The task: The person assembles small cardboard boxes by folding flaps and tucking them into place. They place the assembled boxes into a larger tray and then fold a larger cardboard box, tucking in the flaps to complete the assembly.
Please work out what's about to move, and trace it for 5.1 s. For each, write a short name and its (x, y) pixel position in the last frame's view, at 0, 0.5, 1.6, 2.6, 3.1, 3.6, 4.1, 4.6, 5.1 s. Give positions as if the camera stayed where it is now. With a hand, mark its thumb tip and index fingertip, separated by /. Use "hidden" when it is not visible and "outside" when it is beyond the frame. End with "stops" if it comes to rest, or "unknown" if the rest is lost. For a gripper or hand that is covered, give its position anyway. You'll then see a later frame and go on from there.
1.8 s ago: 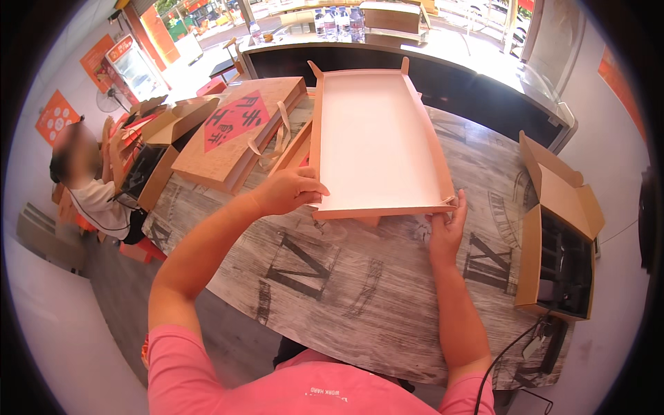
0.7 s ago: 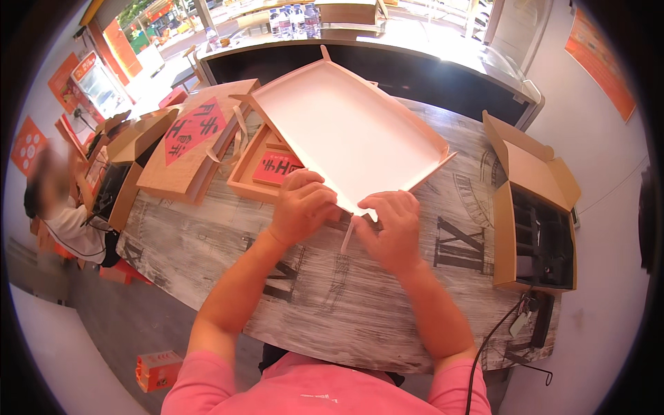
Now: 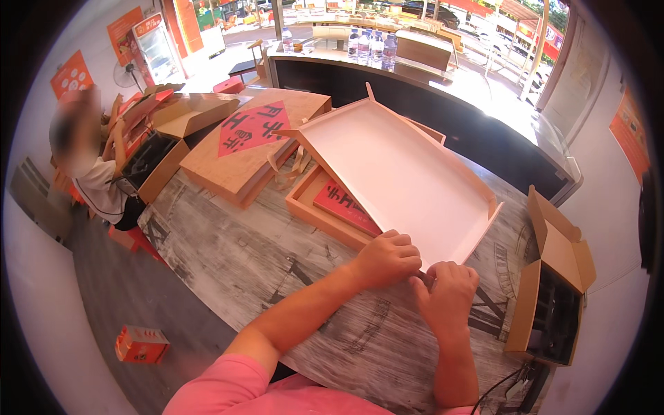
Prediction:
large cardboard box lid with white interior: (399, 182) (383, 181) (383, 181) (376, 181) stops
left hand: (414, 269)/(410, 267) (419, 272)/(421, 268) (417, 266)/(416, 266) (415, 269)/(412, 268) (416, 269)/(411, 267) (413, 268)/(408, 265) (411, 274)/(407, 264) (406, 276)/(402, 271) (403, 276)/(399, 271)
right hand: (421, 281)/(430, 277) (446, 273)/(449, 275) (442, 279)/(442, 280) (436, 275)/(433, 277) (434, 277)/(436, 280) (429, 280)/(429, 276) (430, 277)/(431, 278) (432, 276)/(426, 274) (425, 281)/(422, 280)

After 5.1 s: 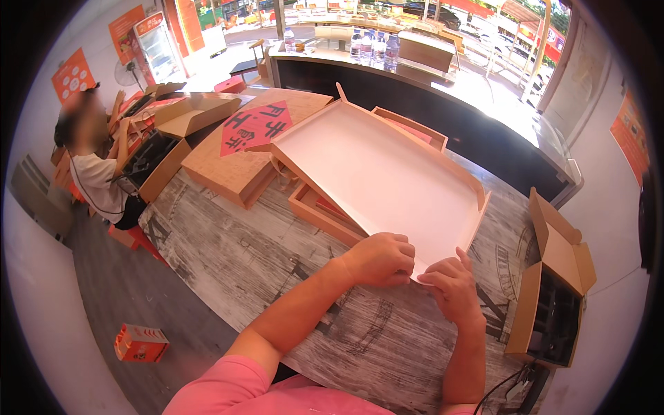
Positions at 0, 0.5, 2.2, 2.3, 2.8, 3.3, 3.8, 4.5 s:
large cardboard box lid with white interior: (382, 182) (384, 182) (410, 186) (411, 185) (411, 182) (412, 182) (396, 180) (388, 177)
left hand: (406, 278)/(403, 273) (406, 278)/(401, 272) (394, 274)/(390, 266) (394, 273)/(391, 266) (405, 272)/(400, 272) (401, 277)/(396, 276) (397, 277)/(383, 264) (382, 268)/(373, 263)
right hand: (428, 283)/(425, 282) (425, 285)/(426, 284) (416, 292)/(423, 288) (416, 292)/(422, 288) (411, 281)/(417, 278) (411, 284)/(411, 281) (414, 293)/(417, 283) (412, 281)/(414, 275)

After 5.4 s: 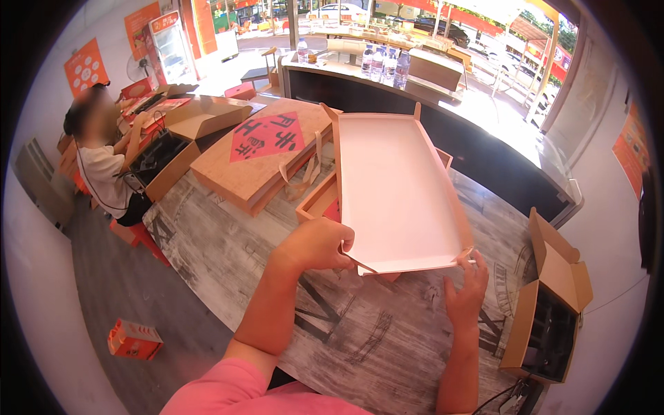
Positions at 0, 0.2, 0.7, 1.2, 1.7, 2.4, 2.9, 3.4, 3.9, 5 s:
large cardboard box lid with white interior: (396, 189) (398, 190) (403, 201) (396, 203) (405, 209) (402, 208) (402, 211) (404, 219) (402, 219) (405, 205)
left hand: (348, 263)/(340, 250) (354, 260)/(341, 246) (331, 234)/(323, 226) (316, 239)/(315, 224) (307, 228)/(312, 226) (311, 238)/(315, 230) (318, 248)/(322, 236) (323, 249)/(325, 239) (313, 245)/(317, 236) (308, 244)/(312, 234)
right hand: (450, 279)/(459, 264) (453, 277)/(460, 268) (453, 275)/(458, 273) (456, 275)/(455, 270) (455, 278)/(447, 272) (449, 290)/(445, 275) (445, 300)/(446, 290) (445, 314)/(450, 299) (437, 325)/(440, 308) (438, 314)/(441, 305)

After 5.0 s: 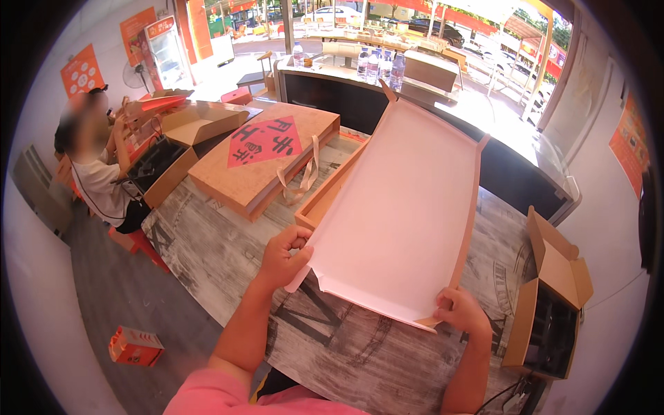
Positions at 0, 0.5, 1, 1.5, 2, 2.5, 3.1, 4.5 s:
left hand: (307, 249)/(310, 238) (313, 251)/(314, 240) (315, 251)/(317, 240) (309, 245)/(312, 235) (301, 240)/(305, 230) (305, 240)/(308, 231) (310, 242)/(314, 232) (326, 251)/(327, 241)
right hand: (438, 315)/(441, 305) (439, 311)/(441, 302) (442, 309)/(444, 300) (439, 319)/(437, 309) (432, 317)/(432, 310) (433, 317)/(434, 308) (434, 320)/(437, 315) (443, 304)/(445, 290)

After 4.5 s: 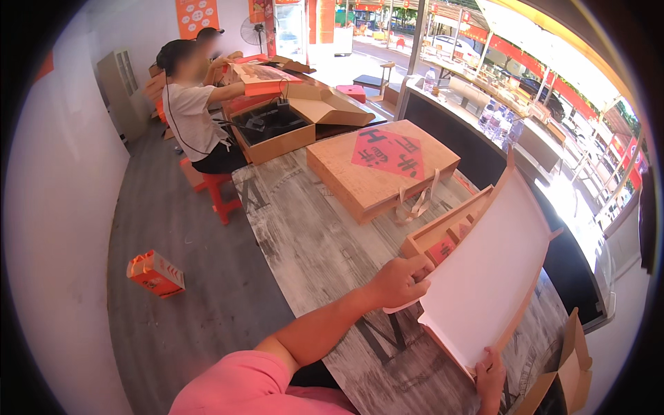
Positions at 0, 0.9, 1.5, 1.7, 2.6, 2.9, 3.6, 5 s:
large cardboard box lid with white interior: (490, 268) (479, 290) (481, 286) (482, 287) (484, 288) (484, 288) (488, 283) (489, 278)
left hand: (426, 282)/(429, 273) (420, 274)/(425, 269) (417, 272)/(421, 266) (415, 271)/(420, 263) (398, 264)/(410, 266) (394, 275)/(409, 269) (401, 286)/(413, 287) (395, 289)/(414, 291)
right hand: (480, 364)/(487, 353) (464, 389)/(468, 384) (463, 385)/(472, 380) (464, 384)/(470, 382) (474, 387)/(475, 379) (475, 386)/(479, 378) (484, 375)/(488, 377) (488, 368)/(489, 365)

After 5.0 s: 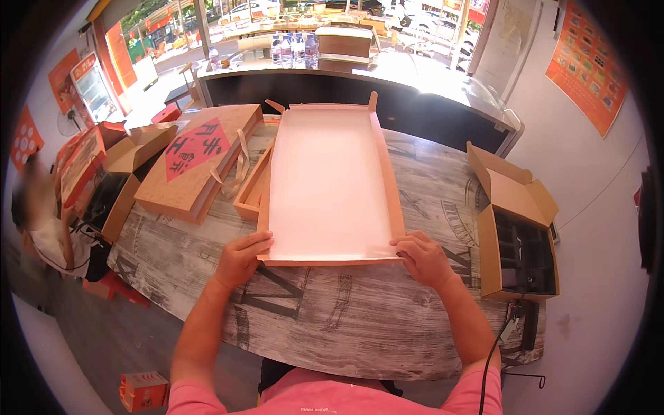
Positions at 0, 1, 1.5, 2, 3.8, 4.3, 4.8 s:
left hand: (258, 252)/(271, 242) (264, 256)/(268, 252) (257, 259)/(263, 251) (263, 259)/(264, 253) (269, 288)/(262, 293) (271, 286)/(264, 290) (277, 299)/(266, 293)
right hand: (403, 253)/(400, 250) (404, 247)/(397, 241) (402, 247)/(399, 244) (400, 248)/(395, 244) (384, 286)/(388, 282) (379, 291)/(379, 285) (380, 286)/(379, 284)

